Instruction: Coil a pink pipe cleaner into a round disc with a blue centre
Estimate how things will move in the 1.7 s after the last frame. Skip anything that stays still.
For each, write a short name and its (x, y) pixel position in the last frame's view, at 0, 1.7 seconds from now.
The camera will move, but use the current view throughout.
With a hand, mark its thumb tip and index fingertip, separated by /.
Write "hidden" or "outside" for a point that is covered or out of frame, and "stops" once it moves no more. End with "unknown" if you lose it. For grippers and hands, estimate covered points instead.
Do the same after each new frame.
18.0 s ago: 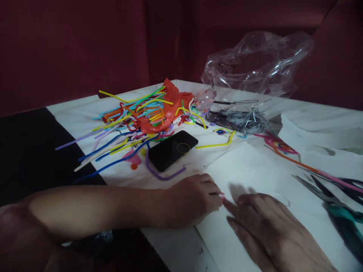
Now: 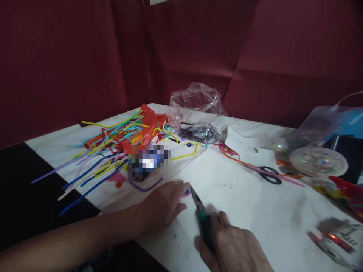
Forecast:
left hand: (183, 205)/(191, 187) (183, 229)/(187, 193)
right hand: (205, 236)/(206, 221) (215, 235)/(209, 227)

